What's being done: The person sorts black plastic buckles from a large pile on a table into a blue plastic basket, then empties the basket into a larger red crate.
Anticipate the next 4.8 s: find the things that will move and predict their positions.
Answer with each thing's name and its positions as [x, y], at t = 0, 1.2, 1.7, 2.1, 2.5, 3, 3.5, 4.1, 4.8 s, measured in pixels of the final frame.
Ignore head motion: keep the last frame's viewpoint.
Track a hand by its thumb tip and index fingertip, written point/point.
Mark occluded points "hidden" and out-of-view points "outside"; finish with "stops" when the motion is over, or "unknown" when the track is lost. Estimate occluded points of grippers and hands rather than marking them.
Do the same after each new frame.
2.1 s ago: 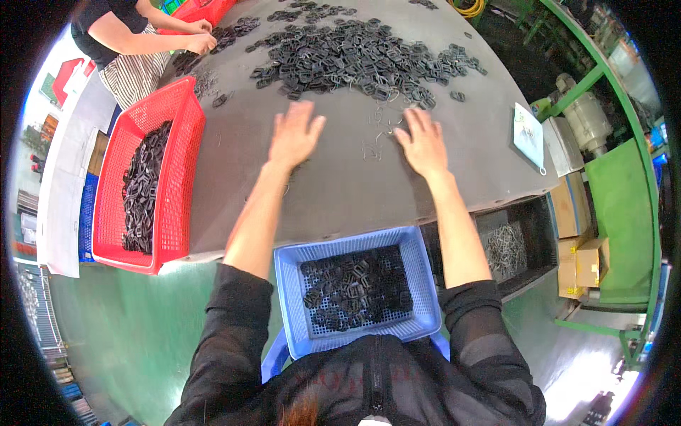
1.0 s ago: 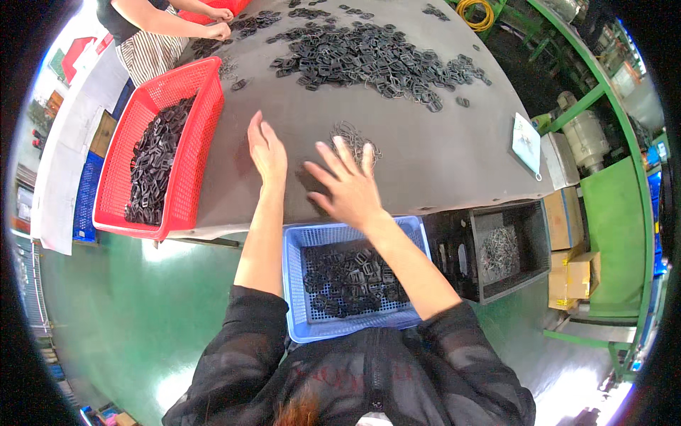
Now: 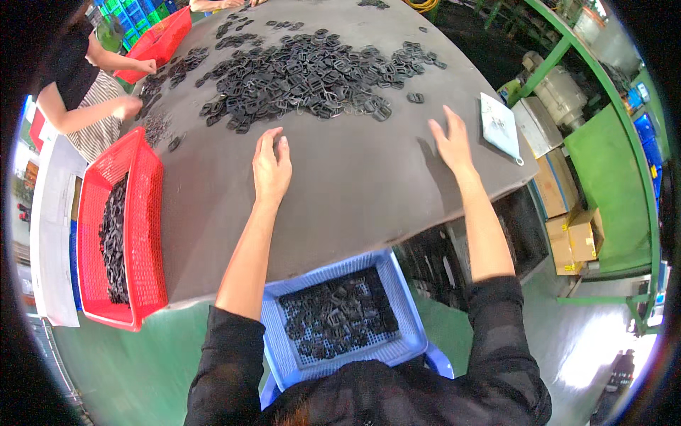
bunch of black plastic buckles: hidden [291, 175] [295, 168] [300, 163] [294, 158] [289, 152] [288, 161] [299, 200] [283, 209]
handful of black plastic buckles: hidden [354, 142] [377, 143] [370, 160] [380, 158] [382, 156] [373, 157] [357, 230] hidden
left hand: [282, 140]/[279, 129] [232, 198]/[233, 185] [271, 204]/[267, 185] [342, 178]/[348, 159] [347, 148]/[348, 132] [338, 142]/[342, 132] [353, 152]/[350, 145] [285, 189]/[301, 175] [271, 210]/[267, 194]
right hand: [435, 125]/[448, 109] [337, 162]/[333, 146] [310, 134]/[309, 122] [371, 135]/[371, 116] [407, 119]/[405, 107] [420, 117]/[412, 108] [377, 136]/[376, 121] [352, 234]/[350, 209] [308, 173]/[307, 164]

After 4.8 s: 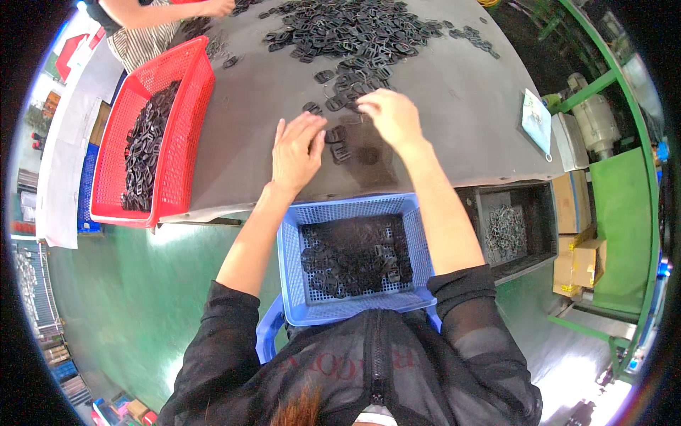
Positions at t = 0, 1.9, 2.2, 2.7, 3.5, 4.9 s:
bunch of black plastic buckles: [332, 136] [342, 95] [285, 120] [288, 123] [290, 119] [290, 95]
left hand: [321, 134]/[321, 118] [333, 94]/[337, 86] [268, 86]/[275, 81] [280, 106]/[270, 92] [292, 92]/[287, 89] [295, 92]/[297, 90]
right hand: [363, 108]/[364, 101] [401, 105]/[399, 96] [329, 107]/[333, 87] [313, 95]/[311, 91] [321, 95]/[311, 92] [360, 109]/[368, 101]

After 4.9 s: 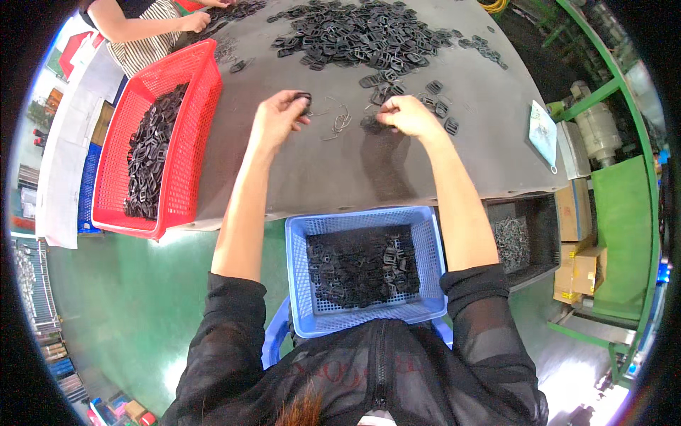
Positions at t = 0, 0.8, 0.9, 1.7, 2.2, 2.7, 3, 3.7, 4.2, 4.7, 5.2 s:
handful of black plastic buckles: [437, 106] [437, 106] [437, 106] [434, 117] [441, 101] [453, 127] [390, 218] hidden hidden hidden hidden
cluster of black plastic buckles: [381, 87] [381, 87] [381, 87] [381, 87] [381, 87] [381, 87] [381, 87] [388, 127] [398, 125] [404, 128] [407, 136]
left hand: [308, 100]/[309, 98] [394, 110]/[355, 81] [411, 113]/[376, 81] [322, 105]/[327, 91] [415, 120]/[410, 109] [379, 100]/[379, 96] [373, 135]/[374, 129] [350, 109]/[351, 104] [365, 89]/[364, 88] [390, 112]/[377, 105] [405, 125]/[398, 116]
right hand: [373, 120]/[379, 111] [429, 152]/[428, 145] [439, 126]/[440, 119] [431, 111]/[433, 106] [434, 83]/[445, 86] [445, 131]/[448, 122] [400, 197]/[394, 187] [407, 100]/[406, 99] [441, 107]/[443, 102] [452, 108]/[453, 107] [428, 144]/[435, 138]

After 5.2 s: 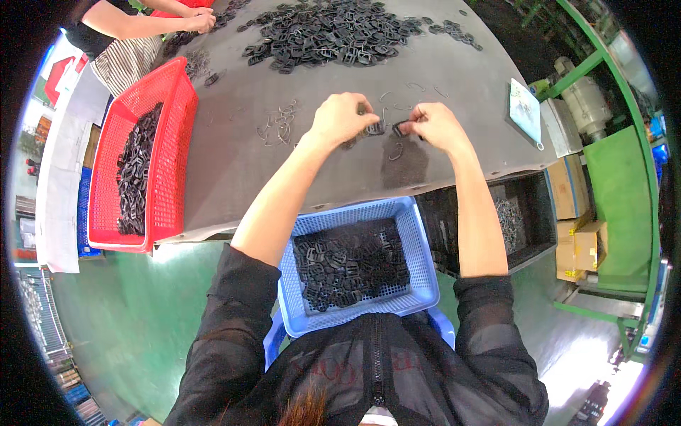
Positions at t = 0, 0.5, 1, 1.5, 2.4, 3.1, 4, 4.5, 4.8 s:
blue plastic basket: [354, 264] [354, 264] [354, 264] [354, 264] [354, 264] [352, 262] [88, 74] [85, 117] [119, 45]
cluster of black plastic buckles: [375, 128] [339, 161] hidden hidden hidden hidden hidden hidden hidden
bunch of small metal wire hooks: [280, 124] [280, 124] [280, 124] [351, 120] [503, 222] stops
left hand: [373, 118]/[365, 109] [347, 192]/[344, 181] [232, 127]/[212, 117] [341, 103]/[339, 91] [227, 128]/[234, 118] [285, 268]/[276, 251] [97, 122]/[107, 107] [91, 138]/[89, 128] [58, 100]/[59, 88]
right hand: [399, 133]/[407, 126] [346, 141]/[351, 126] [404, 162]/[409, 140] [363, 104]/[360, 88] [458, 128]/[460, 112] [421, 251]/[432, 233] unknown

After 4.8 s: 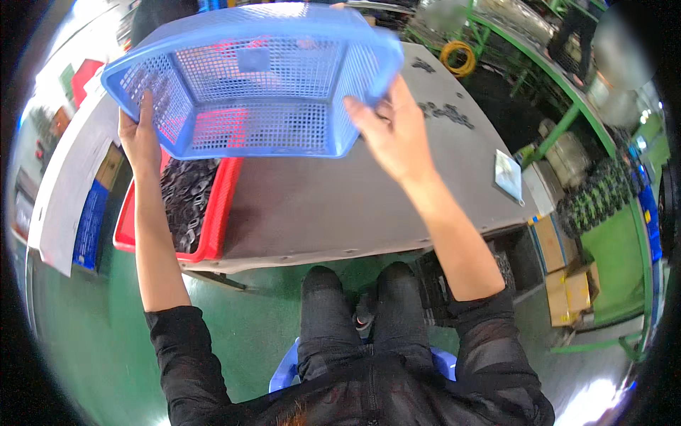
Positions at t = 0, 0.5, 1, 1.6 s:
blue plastic basket: [253, 83] [493, 82] [479, 90] [418, 81]
left hand: [150, 91]/[149, 81] [377, 139]/[376, 112] [385, 172]/[394, 164] [377, 159]/[383, 150]
right hand: [350, 109]/[369, 72] [514, 116]/[532, 113] [495, 113]/[517, 107] [443, 117]/[469, 97]

